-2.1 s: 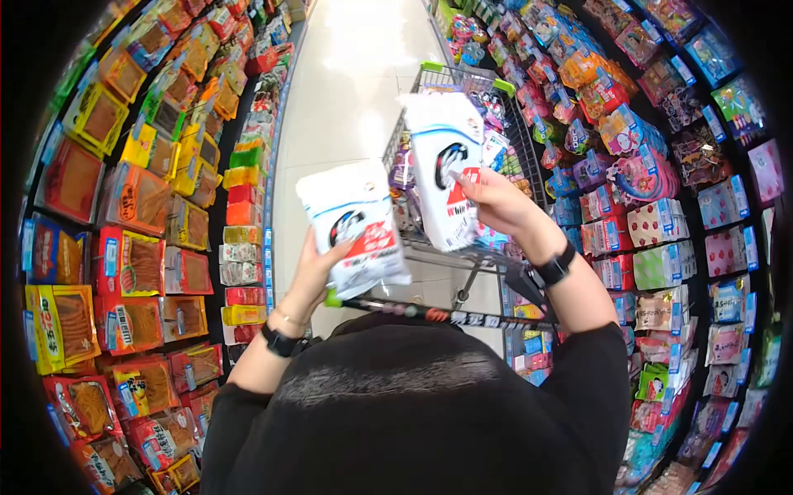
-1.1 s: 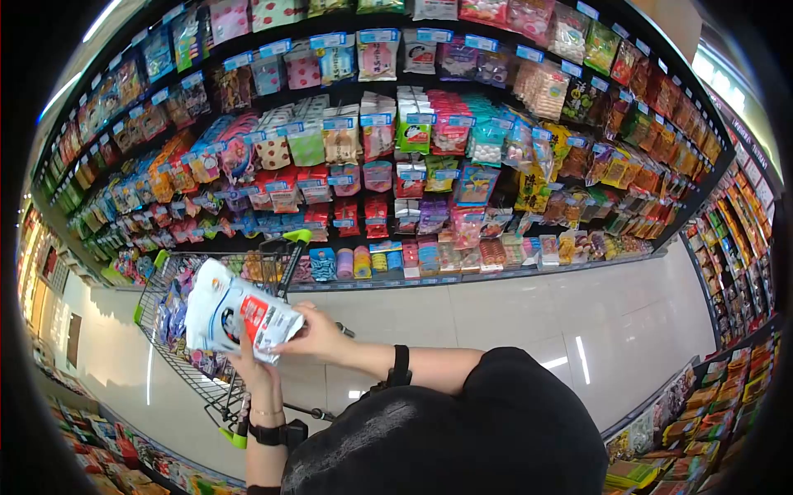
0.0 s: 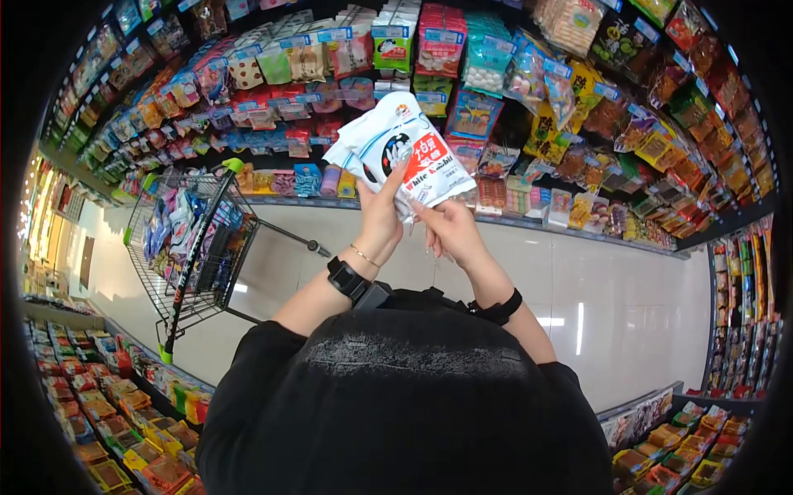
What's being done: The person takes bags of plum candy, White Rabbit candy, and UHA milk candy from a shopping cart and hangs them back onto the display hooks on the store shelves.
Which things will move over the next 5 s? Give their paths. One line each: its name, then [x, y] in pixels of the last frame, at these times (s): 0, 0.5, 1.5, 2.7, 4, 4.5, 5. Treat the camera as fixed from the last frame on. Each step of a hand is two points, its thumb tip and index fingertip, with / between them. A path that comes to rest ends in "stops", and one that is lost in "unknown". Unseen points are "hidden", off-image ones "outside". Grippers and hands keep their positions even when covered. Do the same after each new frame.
White Rabbit candy bag: [403, 155] [414, 173] [420, 198] [448, 218] [422, 259] [401, 231] [391, 127]
White Rabbit candy bag: [362, 155] [378, 163] [378, 179] [428, 234] [413, 275] [393, 253] [371, 128]
left hand: [403, 168]/[388, 154] [394, 172]/[403, 167] [382, 185]/[400, 178] [408, 201]/[426, 200] [395, 244]/[404, 244] [379, 233]/[385, 228] [333, 151]/[358, 132]
right hand: [416, 206]/[416, 220] [414, 212]/[423, 235] [442, 221]/[466, 200] [464, 242]/[486, 194] [463, 240]/[449, 242] [423, 225]/[422, 218] [414, 154]/[419, 142]

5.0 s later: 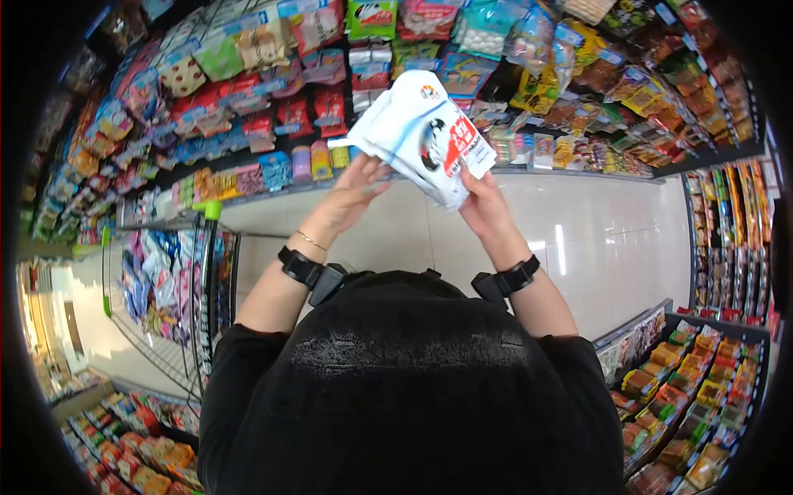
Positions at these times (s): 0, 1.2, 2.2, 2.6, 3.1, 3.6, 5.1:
White Rabbit candy bag: [431, 136] [484, 187] [568, 217] [519, 189] [366, 73] [316, 32] outside
White Rabbit candy bag: [403, 139] [478, 200] [556, 208] [505, 180] [343, 66] [278, 42] [292, 7]
White Rabbit candy bag: hidden hidden [545, 194] [496, 185] [328, 82] [267, 59] outside
left hand: [369, 186]/[381, 143] [494, 180]/[481, 158] [543, 254]/[544, 191] [499, 228]/[490, 178] [368, 132]/[364, 92] [307, 109]/[295, 57] [321, 25]/[294, 17]
right hand: [464, 170]/[460, 148] [500, 180]/[496, 164] [579, 218]/[546, 190] [528, 202]/[525, 174] [371, 74]/[376, 56] [323, 12]/[323, 8] outside

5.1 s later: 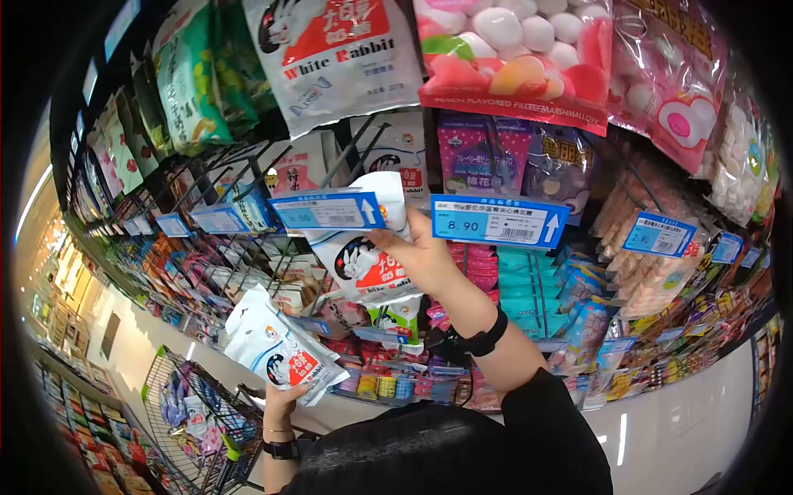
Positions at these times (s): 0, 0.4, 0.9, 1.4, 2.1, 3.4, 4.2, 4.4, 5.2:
White Rabbit candy bag: [365, 251] [363, 266] [328, 276] [331, 272] [331, 253] [394, 165] [385, 184] stops
White Rabbit candy bag: [287, 349] [292, 349] [282, 355] [275, 356] [286, 362] [265, 354] [275, 354] [275, 357] [300, 329]
White Rabbit candy bag: [266, 332] [271, 330] hidden hidden hidden [246, 320] [290, 341] [296, 345] [291, 331]
left hand: [308, 389]/[293, 355] [313, 388]/[298, 355] [312, 382]/[297, 350] [309, 385]/[293, 353] [314, 392]/[301, 361] [276, 390]/[268, 353] [295, 395]/[294, 343] [298, 399]/[295, 343] [286, 366]/[292, 346]
right hand: [369, 236]/[369, 213] [380, 248]/[372, 226] [355, 257]/[350, 222] [359, 247]/[361, 207] [364, 237]/[357, 207] [404, 146]/[402, 147] [281, 369]/[312, 330] [312, 360]/[340, 346] [344, 294]/[350, 272]

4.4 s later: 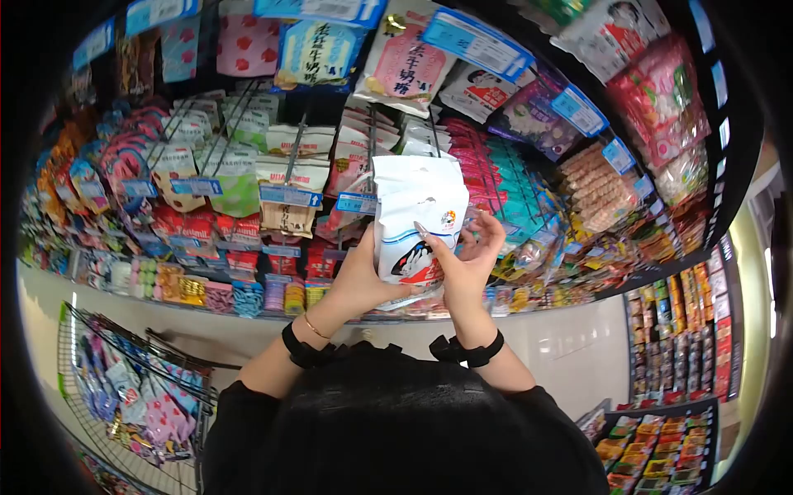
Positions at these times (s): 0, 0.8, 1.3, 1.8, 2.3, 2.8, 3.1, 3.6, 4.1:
White Rabbit candy bag: [418, 233] [476, 196] [512, 144] [518, 141] [520, 140] [505, 125] [498, 114] [486, 92] [488, 93]
White Rabbit candy bag: [409, 220] [367, 208] [346, 219] [347, 218] [347, 218] [350, 221] [350, 221] [352, 220] [414, 251]
left hand: [418, 289]/[393, 221] [370, 255]/[360, 229] [349, 257]/[344, 240] [346, 253]/[345, 237] [348, 256]/[343, 239] [352, 260]/[348, 240] [353, 260]/[347, 236] [357, 262]/[346, 237] [394, 297]/[377, 248]
right hand: [432, 237]/[484, 215] [526, 165]/[521, 148] [568, 128]/[572, 115] [575, 122]/[575, 109] [574, 115]/[572, 106] [558, 106]/[558, 104] [536, 89]/[543, 89] [527, 88]/[531, 88] [429, 237]/[424, 220]

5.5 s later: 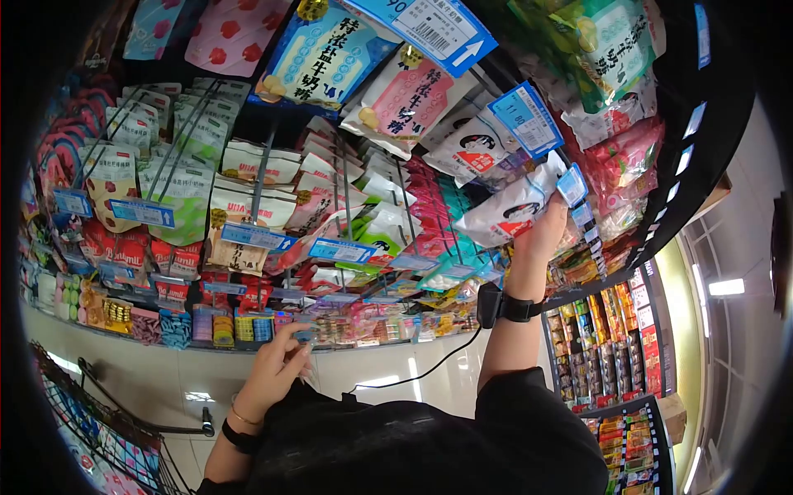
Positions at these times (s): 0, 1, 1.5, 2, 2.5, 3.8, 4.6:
White Rabbit candy bag: [511, 207] [502, 185] [499, 179] [498, 172] [482, 166] [485, 170] [474, 165]
left hand: [307, 351]/[308, 329] [327, 354]/[327, 334] [384, 337]/[378, 324] [425, 351]/[410, 347] [529, 179]/[508, 155] [541, 156]/[526, 139] [522, 145]/[514, 126]
right hand: [562, 188]/[555, 173] [548, 177]/[540, 169] [542, 182]/[538, 174] [534, 182]/[529, 185] [535, 184]/[534, 179] [546, 185]/[546, 178] [537, 168]/[527, 167]

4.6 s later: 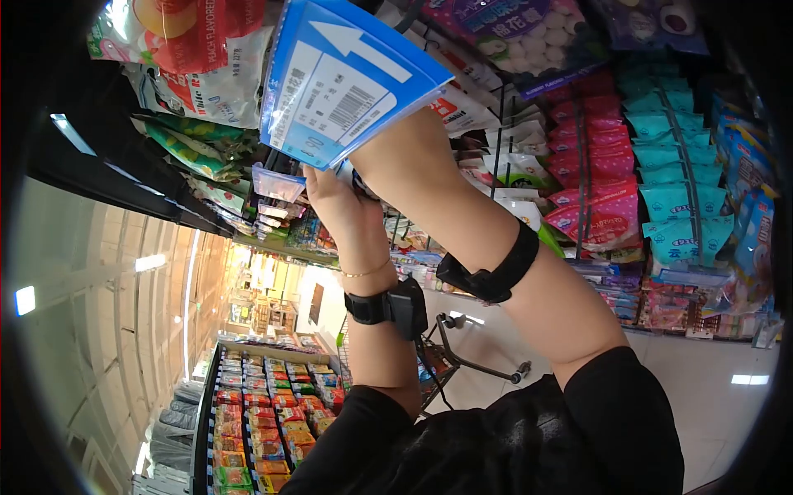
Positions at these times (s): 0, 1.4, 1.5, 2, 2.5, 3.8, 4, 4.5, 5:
shopping cart with green corners: [431, 365] [431, 365] [431, 365] [335, 441] [345, 432] [354, 417] [347, 421] [341, 423] [346, 417]
White Rabbit candy bag: [452, 109] [399, 130] [399, 130] [399, 130] [399, 130] hidden hidden hidden hidden
left hand: [319, 148]/[322, 127] [349, 455]/[347, 446] [346, 459]/[340, 451] [370, 453]/[354, 445] [346, 481]/[341, 481] [330, 480]/[332, 488] [328, 478]/[330, 485] stops
right hand: [342, 125]/[358, 124] [412, 377]/[412, 367] [383, 373]/[383, 368] [327, 427]/[330, 423] [340, 393]/[342, 386] [314, 397]/[314, 398] [361, 393]/[360, 393] [368, 400]/[365, 397] [373, 401]/[375, 406]

